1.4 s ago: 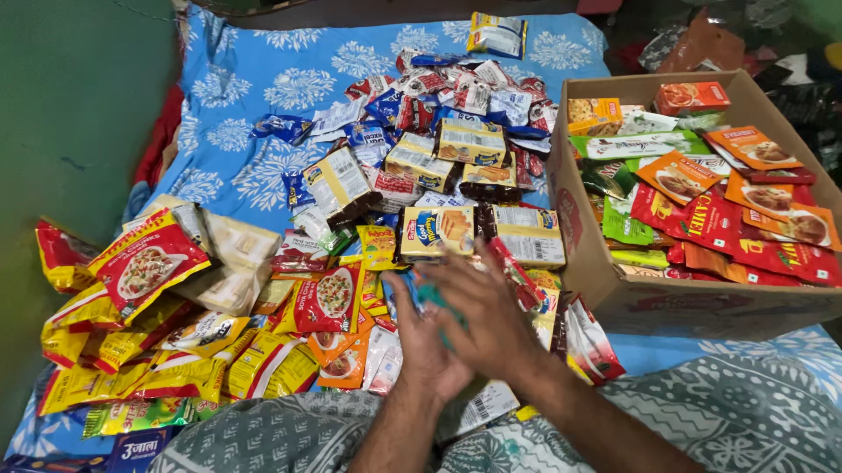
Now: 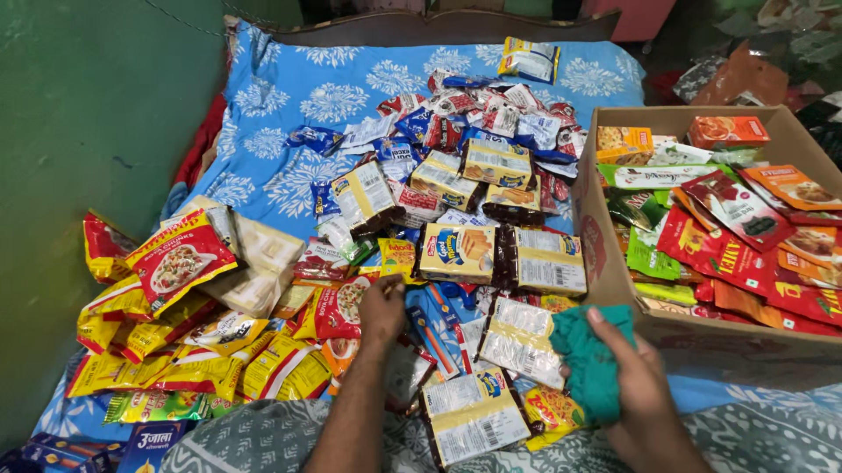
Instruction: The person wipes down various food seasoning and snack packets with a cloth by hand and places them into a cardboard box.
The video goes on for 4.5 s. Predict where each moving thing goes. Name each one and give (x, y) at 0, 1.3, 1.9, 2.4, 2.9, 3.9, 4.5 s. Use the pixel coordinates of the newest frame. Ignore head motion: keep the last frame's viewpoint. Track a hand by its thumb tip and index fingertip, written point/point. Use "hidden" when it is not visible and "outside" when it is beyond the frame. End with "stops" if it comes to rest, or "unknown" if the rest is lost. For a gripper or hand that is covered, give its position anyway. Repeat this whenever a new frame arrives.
teal cloth: (592, 357) (574, 380) (581, 390) (544, 337) (442, 307) (480, 275) (500, 300)
orange Everest spice packet: hidden hidden (427, 316) (476, 329) (470, 333) (458, 340) (459, 293)
left hand: (402, 283)/(399, 275) (386, 358)/(373, 332) (421, 302)/(411, 302) (475, 319)/(483, 294) (404, 289)/(452, 288) (429, 294)/(482, 301) (417, 286)/(443, 282)
right hand: (596, 318)/(575, 325) (582, 347)/(562, 348) (591, 350)/(568, 352) (548, 296)/(537, 304) (440, 269)/(441, 262) (469, 261)/(473, 253) (471, 303)/(474, 298)

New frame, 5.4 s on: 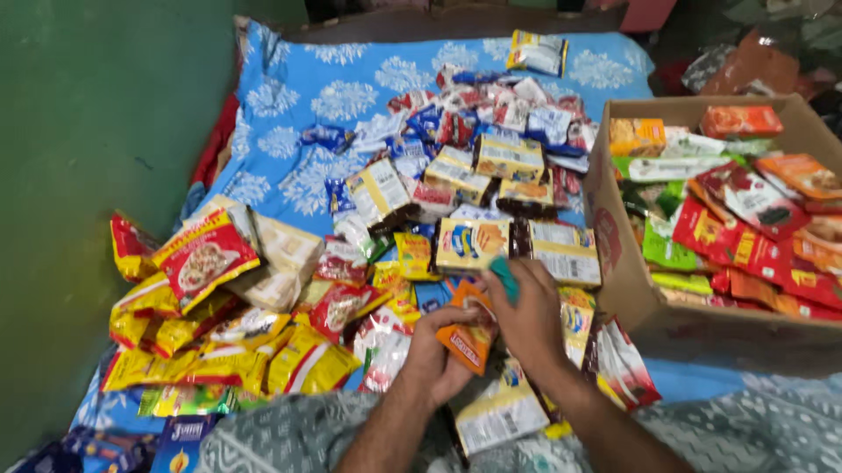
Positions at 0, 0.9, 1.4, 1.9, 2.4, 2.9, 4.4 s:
teal cloth: (504, 277) (649, 318) (578, 362) (495, 306) (482, 289) (555, 328) (555, 333)
orange Everest spice packet: (468, 325) (774, 270) stops
orange Everest spice packet: hidden (467, 346) (460, 321) (474, 336) (471, 321) (504, 327) (492, 321)
left hand: (459, 302)/(492, 291) (456, 356)/(439, 334) (458, 329)/(452, 328) (428, 295)/(510, 303) (427, 287)/(506, 291) (496, 320)/(513, 306) (477, 297)/(511, 295)
right hand: (488, 274)/(501, 265) (664, 265)/(638, 276) (595, 319)/(570, 319) (478, 298)/(489, 272) (476, 289)/(480, 279) (532, 276)/(533, 299) (525, 318)/(526, 322)

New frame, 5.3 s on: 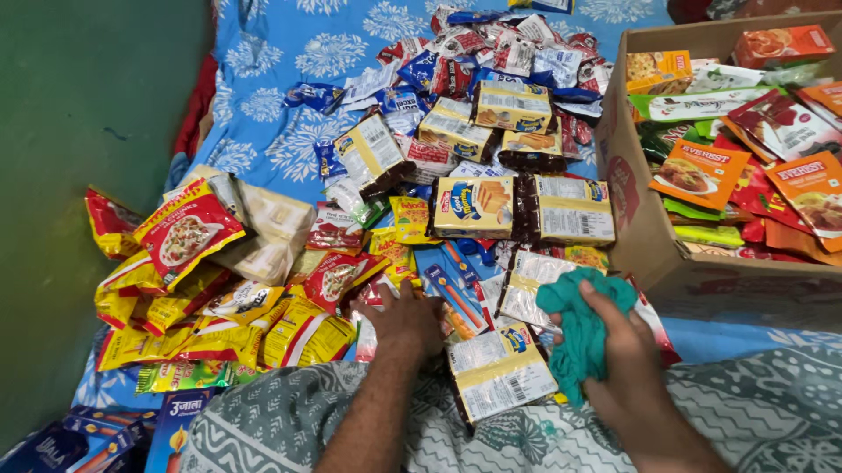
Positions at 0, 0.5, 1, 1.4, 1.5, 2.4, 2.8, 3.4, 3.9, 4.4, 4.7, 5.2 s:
teal cloth: (581, 328) (577, 343) (582, 333) (583, 333) (582, 331) (519, 278) (472, 267) (481, 326) (542, 323) (489, 267) (437, 309) (562, 283)
orange Everest spice packet: hidden (467, 320) (449, 244) (434, 244) (439, 245) (466, 267) (463, 269) (459, 271) (496, 242) (474, 303) (488, 266) (477, 285)
orange Everest spice packet: hidden hidden (459, 305) hidden hidden hidden (416, 300) (416, 300) (416, 300) (416, 300) hidden hidden
left hand: (433, 335)/(435, 311) (446, 331)/(446, 313) (450, 254)/(453, 241) (428, 237)/(427, 219) (420, 218)/(423, 203) (442, 237)/(500, 222) (469, 253)/(514, 235) (435, 242)/(474, 222) (438, 235)/(501, 231) (441, 245)/(509, 240) (425, 270)/(472, 252) (416, 238)/(511, 235)
right hand: (558, 325)/(566, 292) (582, 309)/(569, 309) (623, 290)/(575, 293) (607, 292)/(574, 292) (609, 293)/(578, 292) (516, 263)/(519, 217) (466, 258)/(469, 216) (470, 341)/(470, 292) (544, 259)/(517, 271) (493, 228)/(502, 205) (439, 303)/(446, 265) (555, 231)/(566, 252)

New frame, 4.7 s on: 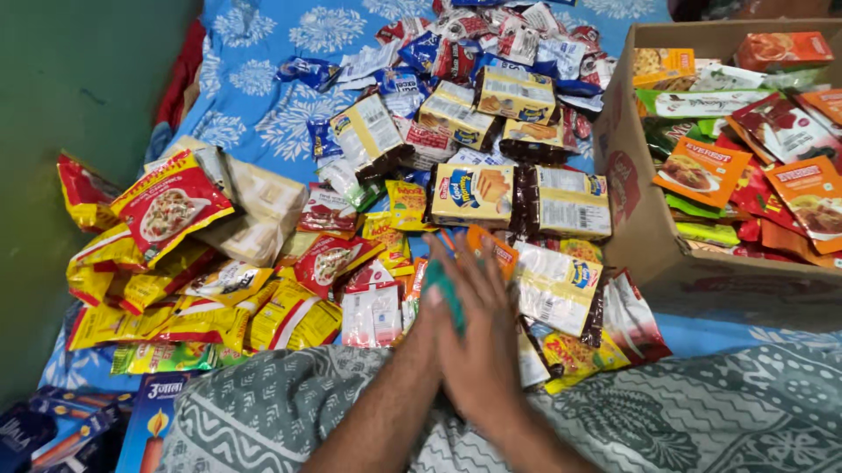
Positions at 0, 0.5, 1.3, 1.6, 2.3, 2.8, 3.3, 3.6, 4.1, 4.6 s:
teal cloth: (443, 292) (567, 271) (692, 258) (629, 288) (502, 286) (472, 293) (547, 231) (545, 286) (521, 225) (523, 329)
orange Everest spice packet: (492, 252) (484, 269) (763, 146) stops
orange Everest spice packet: hidden hidden (460, 278) (469, 290) (466, 267) (464, 243) (502, 262) (498, 265) (508, 281) (485, 263)
left hand: (430, 253)/(477, 237) (424, 219)/(522, 220) (466, 314)/(432, 277) (471, 316)/(455, 268) (454, 225)/(544, 252) (386, 232)/(481, 222) (479, 221)/(520, 218) (486, 240)/(478, 231) (467, 232)/(532, 238) (445, 220)/(484, 229)
right hand: (446, 286)/(453, 248) (562, 219)/(571, 241) (719, 207)/(676, 205) (649, 245)/(624, 245) (494, 252)/(492, 225) (458, 259)/(463, 217) (543, 179)/(537, 189) (555, 237)/(518, 232) (521, 206)/(524, 180) (487, 312)/(499, 292)

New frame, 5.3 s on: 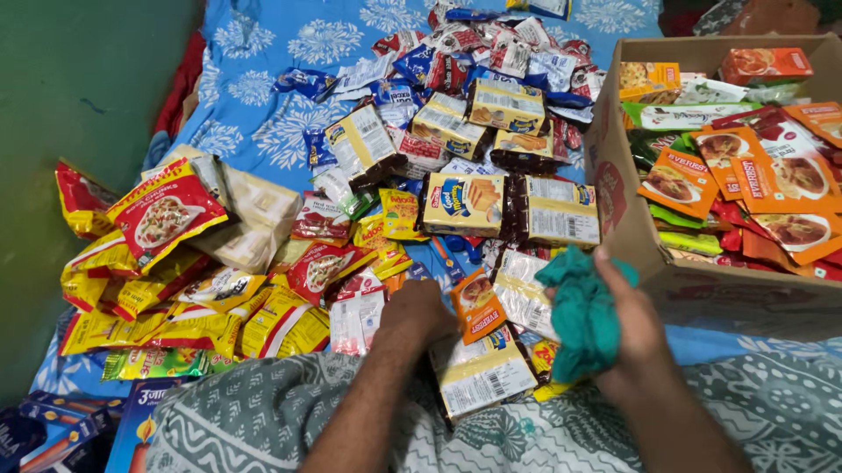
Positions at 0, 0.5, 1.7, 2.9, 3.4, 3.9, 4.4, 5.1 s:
teal cloth: (581, 313) (508, 310) (574, 267) (484, 292) (572, 283) (708, 244) (601, 303) (480, 279)
orange Everest spice packet: (478, 306) (473, 314) (503, 301) hidden (511, 287) (703, 158) (747, 140) (747, 140)
orange Everest spice packet: hidden hidden hidden hidden hidden (486, 300) (486, 279) (530, 272)
left hand: (450, 323)/(432, 299) (483, 246)/(505, 262) (501, 279)/(528, 252) (427, 234)/(518, 239) (493, 258)/(530, 256) (452, 235)/(464, 242) (484, 279)/(495, 275) (410, 255)/(493, 247)
right hand: (605, 250)/(569, 260) (506, 263)/(504, 259) (582, 202)/(576, 231) (478, 253)/(492, 216) (564, 218)/(558, 243) (729, 181)/(684, 190) (627, 243)/(593, 249) (445, 276)/(445, 244)

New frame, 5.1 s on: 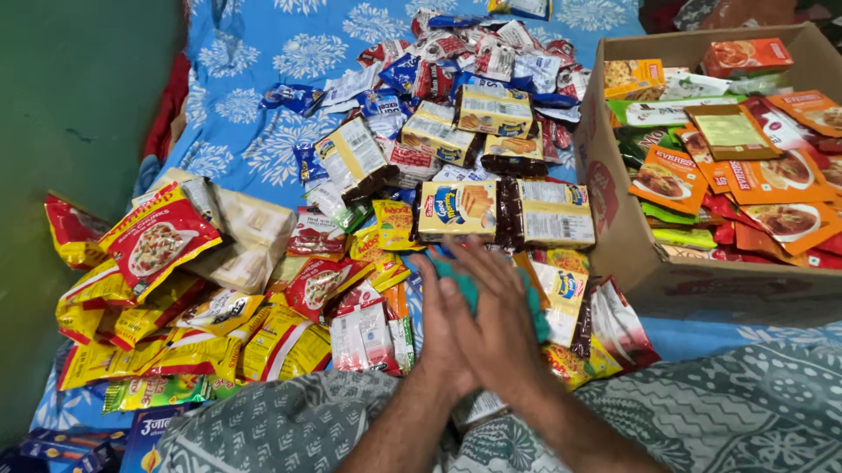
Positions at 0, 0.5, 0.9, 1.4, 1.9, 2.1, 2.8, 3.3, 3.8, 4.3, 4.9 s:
teal cloth: (480, 289) (587, 280) (562, 295) (502, 268) (585, 313) (583, 358) (641, 337) (623, 357) (619, 362) (601, 345) (504, 289)
orange Everest spice packet: (529, 279) (515, 276) (519, 281) (524, 288) (529, 294) (524, 297) (737, 222) stops
orange Everest spice packet: hidden hidden hidden hidden (398, 303) (398, 303) hidden hidden (408, 260) (456, 299) hidden
left hand: (409, 269)/(492, 255) (497, 257)/(515, 253) (473, 258)/(495, 249) (426, 256)/(528, 260) (511, 285)/(522, 266) (515, 283)/(516, 263) (417, 320)/(378, 298) (403, 307)/(381, 301) (411, 263)/(400, 277) (429, 249)/(451, 254) (436, 240)/(518, 251)
right hand: (445, 288)/(443, 255) (613, 213)/(575, 247) (541, 273)/(542, 270) (488, 261)/(498, 231) (590, 255)/(573, 274) (587, 288)/(576, 312) (723, 255)/(653, 279) (670, 280)/(627, 300) (660, 290)/(623, 312) (645, 282)/(599, 294) (496, 279)/(497, 259)

